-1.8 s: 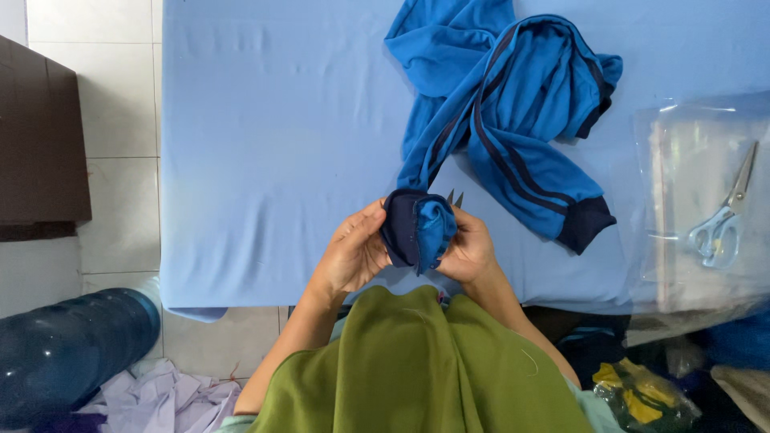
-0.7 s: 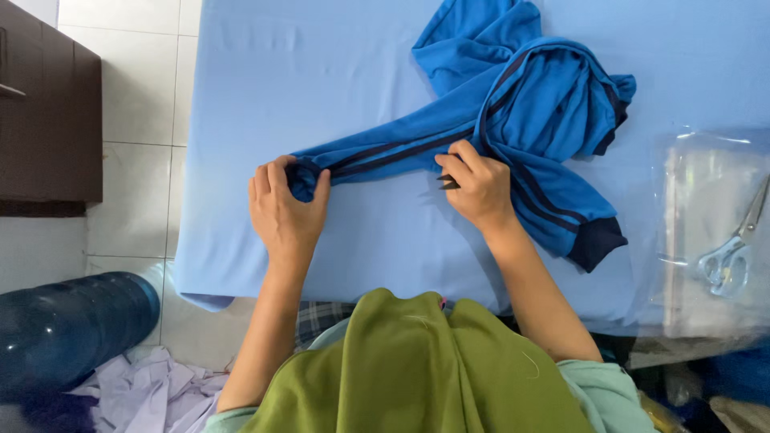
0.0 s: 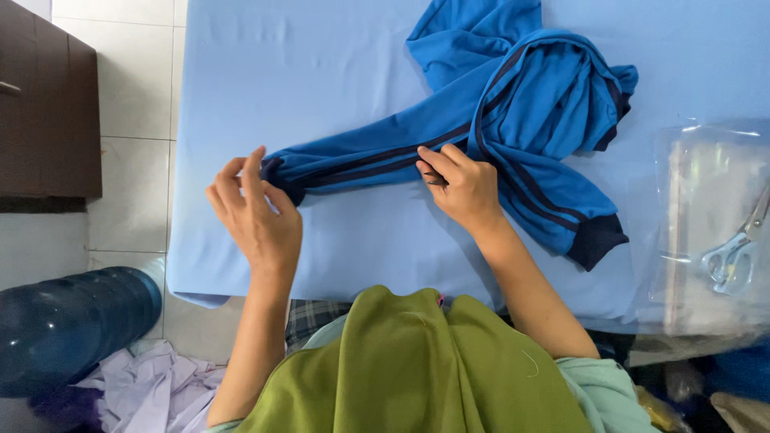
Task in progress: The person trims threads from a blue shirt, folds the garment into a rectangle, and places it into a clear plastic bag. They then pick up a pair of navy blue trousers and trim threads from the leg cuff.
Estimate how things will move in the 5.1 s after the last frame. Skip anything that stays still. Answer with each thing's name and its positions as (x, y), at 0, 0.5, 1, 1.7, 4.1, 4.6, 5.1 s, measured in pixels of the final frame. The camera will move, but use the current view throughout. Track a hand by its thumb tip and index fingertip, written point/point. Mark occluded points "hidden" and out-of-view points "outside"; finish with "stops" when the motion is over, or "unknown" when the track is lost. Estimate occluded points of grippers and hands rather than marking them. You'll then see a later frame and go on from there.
blue long-sleeved shirt with navy stripes: (515, 108) (517, 108) (514, 106) (511, 105) (468, 139) (467, 150) (486, 156)
small black thread snips: (437, 179) (442, 183) (442, 170) (409, 164) (663, 234) (673, 244) (676, 262)
left hand: (268, 191)/(270, 158) (387, 160)/(386, 162) (383, 165)/(382, 171) (385, 169)/(381, 176) unknown
right hand: (423, 168)/(419, 162) (426, 170)/(425, 162) (418, 178)/(427, 160) (410, 175)/(413, 172) (628, 235)/(637, 221) (642, 251)/(655, 254) (625, 258)/(639, 254)

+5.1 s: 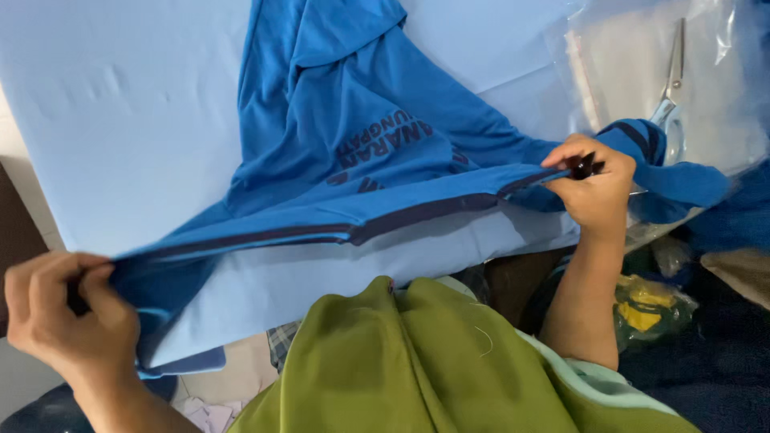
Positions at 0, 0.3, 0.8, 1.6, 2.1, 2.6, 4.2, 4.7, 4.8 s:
blue long-sleeved shirt with navy stripes: (349, 132) (350, 127) (346, 135) (349, 133) (345, 130) (343, 125) (473, 89) outside outside
small black thread snips: (585, 166) (527, 162) (447, 190) (397, 196) (397, 199) (469, 188) hidden hidden hidden
left hand: (98, 269)/(111, 267) (219, 214)/(220, 206) (338, 227)/(338, 223) (344, 203)/(338, 202) (322, 201)/(322, 207) (331, 227)/(316, 213) outside unknown
right hand: (539, 178)/(547, 171) (475, 170)/(487, 148) (416, 185)/(419, 185) (373, 198)/(375, 195) (373, 197)/(375, 198) (426, 190)/(429, 182) outside outside (743, 248)/(755, 169)

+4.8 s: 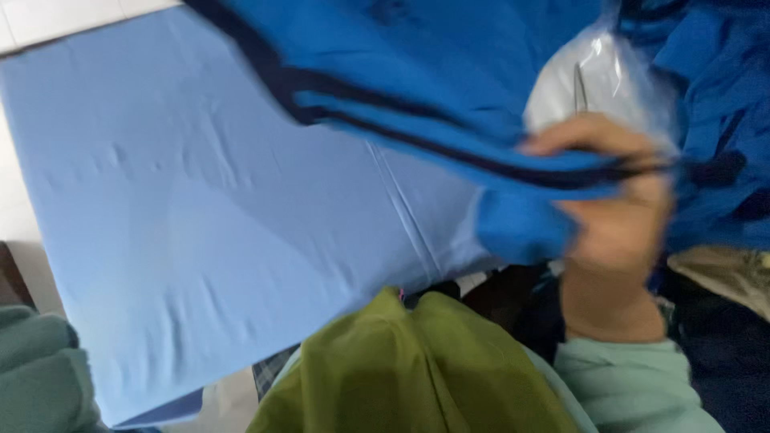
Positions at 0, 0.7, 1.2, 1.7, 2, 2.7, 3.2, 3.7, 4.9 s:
blue long-sleeved shirt with navy stripes: (433, 66) (299, 169) (301, 167) (277, 154) (281, 141) (285, 173) (290, 178) (302, 195) (293, 176)
small black thread snips: hidden (485, 319) (632, 287) (663, 268) (508, 164) (523, 204) (528, 212) (533, 221) outside
right hand: (536, 204)/(533, 155) (458, 361)/(440, 355) (599, 295)/(601, 301) (621, 254)/(631, 260) (478, 164)/(483, 146) (503, 209)/(499, 205) (477, 227)/(469, 233) (497, 241)/(506, 240) (391, 10)/outside

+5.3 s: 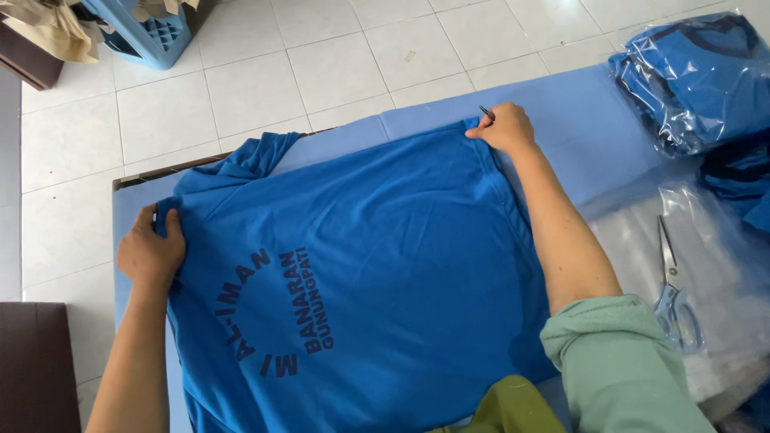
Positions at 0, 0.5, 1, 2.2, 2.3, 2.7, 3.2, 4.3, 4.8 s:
blue long-sleeved shirt with navy stripes: (355, 283) (358, 285) (362, 284) (352, 285) (353, 284) (362, 300) (359, 297) (357, 291) (355, 286)
small black thread snips: (487, 115) (488, 115) (524, 190) (682, 417) (648, 363) (597, 295) (603, 341) (520, 177) (517, 168)
left hand: (172, 218)/(158, 215) (160, 222)/(159, 199) (170, 280)/(155, 289) outside outside (190, 428)/(195, 423) outside (170, 278)/(164, 287) (154, 269)/(157, 269)
right hand: (468, 142)/(484, 141) (474, 115)/(488, 122) (501, 211)/(503, 197) (635, 424)/(647, 430) (609, 358)/(624, 368) (574, 303)/(586, 311) (581, 340)/(602, 353) (511, 190)/(521, 197) (519, 190)/(526, 180)

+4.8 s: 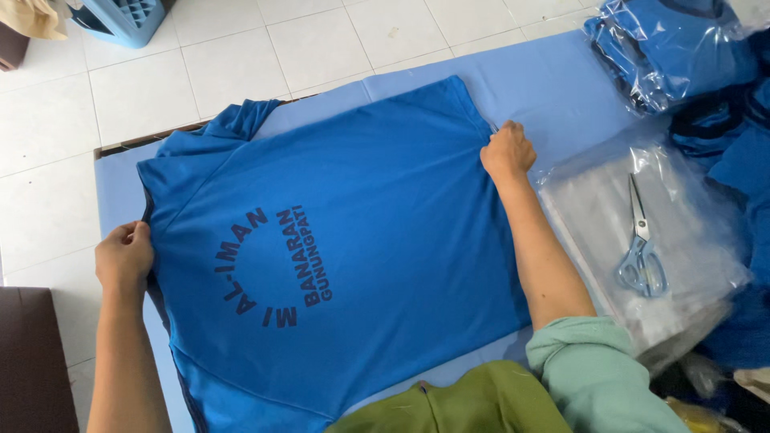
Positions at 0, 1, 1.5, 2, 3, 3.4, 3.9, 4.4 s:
blue long-sleeved shirt with navy stripes: (343, 247) (340, 249) (334, 246) (347, 244) (349, 276) (355, 259) (354, 251) (358, 250)
small black thread snips: (496, 130) (454, 86) (499, 179) (564, 313) (593, 315) (612, 305) (582, 289) (614, 356)
left hand: (141, 233)/(144, 234) (218, 197)/(198, 170) (216, 197)/(196, 170) (188, 208)/(197, 195) outside (226, 397)/(225, 379) (315, 376)/(304, 350) (316, 376)/(305, 350)
right hand: (498, 151)/(504, 142) (459, 95)/(458, 81) (445, 67)/(433, 59) (532, 323)/(541, 340) (571, 322)/(570, 309) (582, 304)/(580, 297) (572, 293)/(573, 296) (606, 369)/(589, 375)

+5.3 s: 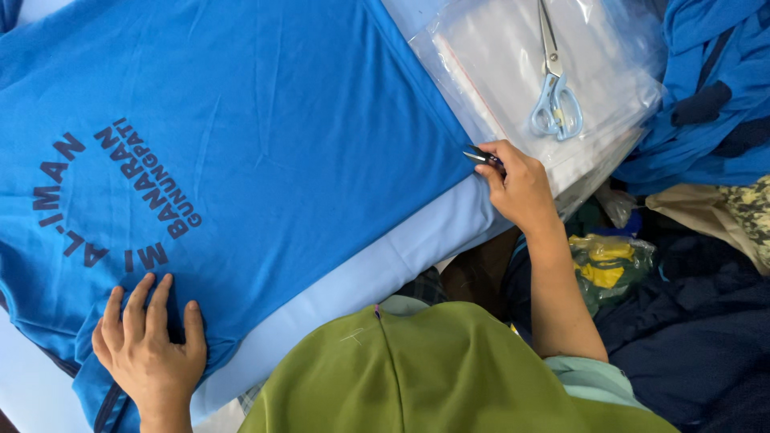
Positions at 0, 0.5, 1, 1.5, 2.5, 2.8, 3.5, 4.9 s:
blue long-sleeved shirt with navy stripes: (211, 162) (210, 165) (209, 168) (208, 164) (153, 201) (161, 200) (161, 139) (169, 143)
small black thread snips: (486, 159) (480, 157) (477, 157) (493, 148) (485, 175) (504, 131) (448, 78) (447, 75)
left hand: (189, 306)/(168, 286) (187, 307)/(166, 286) (187, 307)/(167, 285) (185, 307)/(167, 287) outside outside (24, 343)/(50, 363) (9, 329)/outside
right hand: (482, 172)/(481, 156) (477, 172)/(476, 156) (478, 168)/(475, 161) (468, 155)/(472, 141) (466, 192)/(465, 178) (487, 144)/(484, 146) (417, 72)/(433, 77) (427, 74)/(454, 76)

